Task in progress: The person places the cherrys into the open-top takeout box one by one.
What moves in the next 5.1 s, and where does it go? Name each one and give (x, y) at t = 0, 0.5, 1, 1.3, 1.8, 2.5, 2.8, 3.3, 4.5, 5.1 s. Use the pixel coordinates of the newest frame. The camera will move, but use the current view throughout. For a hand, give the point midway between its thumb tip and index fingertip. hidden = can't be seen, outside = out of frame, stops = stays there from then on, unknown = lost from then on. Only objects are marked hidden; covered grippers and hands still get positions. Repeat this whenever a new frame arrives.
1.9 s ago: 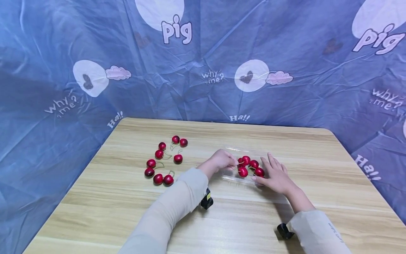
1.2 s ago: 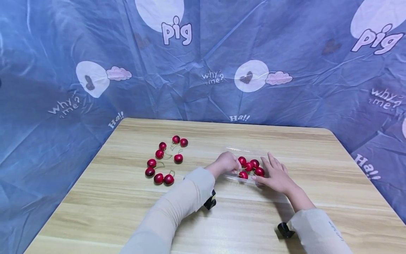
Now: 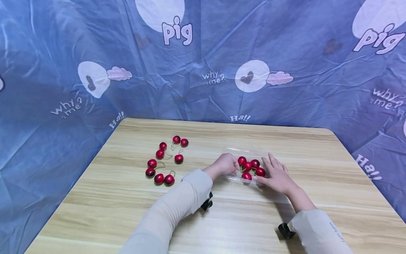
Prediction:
left hand: (241, 174) (244, 175) (246, 170) (243, 162) (232, 161) (205, 160) (195, 161) (182, 163) (175, 172) (174, 173)

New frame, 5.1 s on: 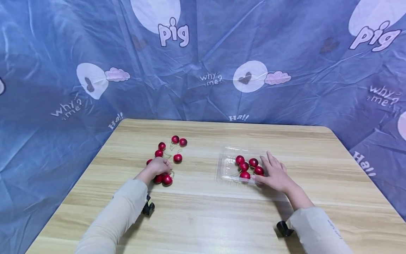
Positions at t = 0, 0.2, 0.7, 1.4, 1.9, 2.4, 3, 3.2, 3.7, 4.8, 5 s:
pair of red cherries: (163, 180) (162, 180) (164, 181) (179, 183) (189, 174) (201, 166) (217, 164) (221, 163) (230, 163) (237, 167) (237, 168)
left hand: (173, 173) (172, 172) (176, 171) (181, 169) (186, 161) (196, 154) (211, 153) (215, 153) (225, 152) (235, 159) (235, 160)

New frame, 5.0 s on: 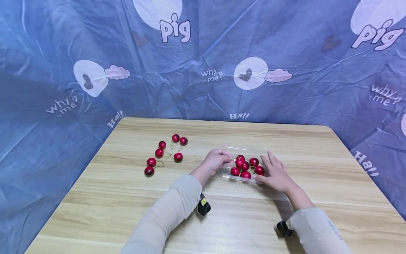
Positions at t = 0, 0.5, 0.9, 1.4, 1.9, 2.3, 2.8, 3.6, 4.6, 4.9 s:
left hand: (236, 159) (236, 160) (237, 161) (237, 165) (238, 162) (238, 163) (233, 165) (217, 165) (187, 171) (179, 172)

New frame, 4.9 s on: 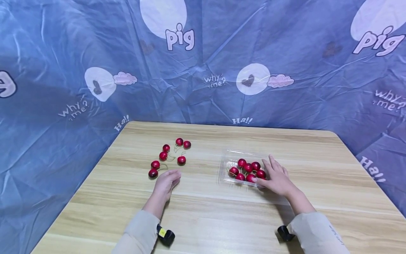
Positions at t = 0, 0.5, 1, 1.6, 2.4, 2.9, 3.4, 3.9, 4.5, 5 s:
pair of red cherries: (154, 169) (154, 169) (152, 168) (150, 166) (150, 163) (151, 163) (157, 158) (169, 154) (195, 153) (208, 155)
left hand: (182, 174) (175, 174) (168, 173) (161, 170) (155, 169) (153, 168) (159, 164) (170, 161) (193, 162) (205, 163)

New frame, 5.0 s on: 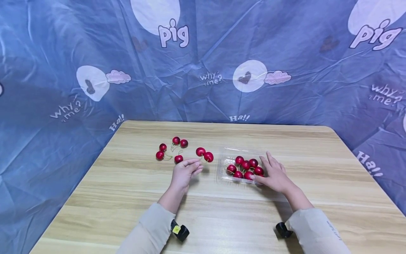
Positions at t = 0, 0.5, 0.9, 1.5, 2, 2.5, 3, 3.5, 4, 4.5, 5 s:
pair of red cherries: (205, 155) (216, 155) (224, 159) (230, 158) (233, 160) (232, 162) (231, 164) stops
left hand: (202, 163) (214, 163) (222, 165) (230, 163) (234, 163) (234, 164) (235, 166) (234, 165) (230, 162) (218, 158) (202, 150)

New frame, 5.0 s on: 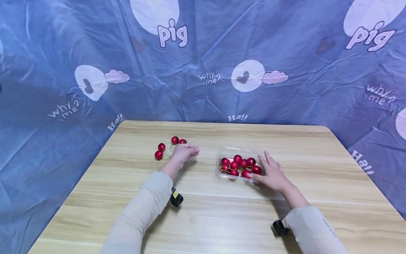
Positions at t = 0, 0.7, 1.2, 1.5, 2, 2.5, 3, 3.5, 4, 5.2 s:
single red cherry: (177, 159) (177, 159) (177, 159) (177, 159) (177, 160) (181, 162) (189, 160) (201, 160) (215, 161) (237, 165)
left hand: (201, 149) (182, 145) (181, 148) (181, 150) (181, 151) (184, 151) (190, 150) (201, 148) (215, 149) (238, 154)

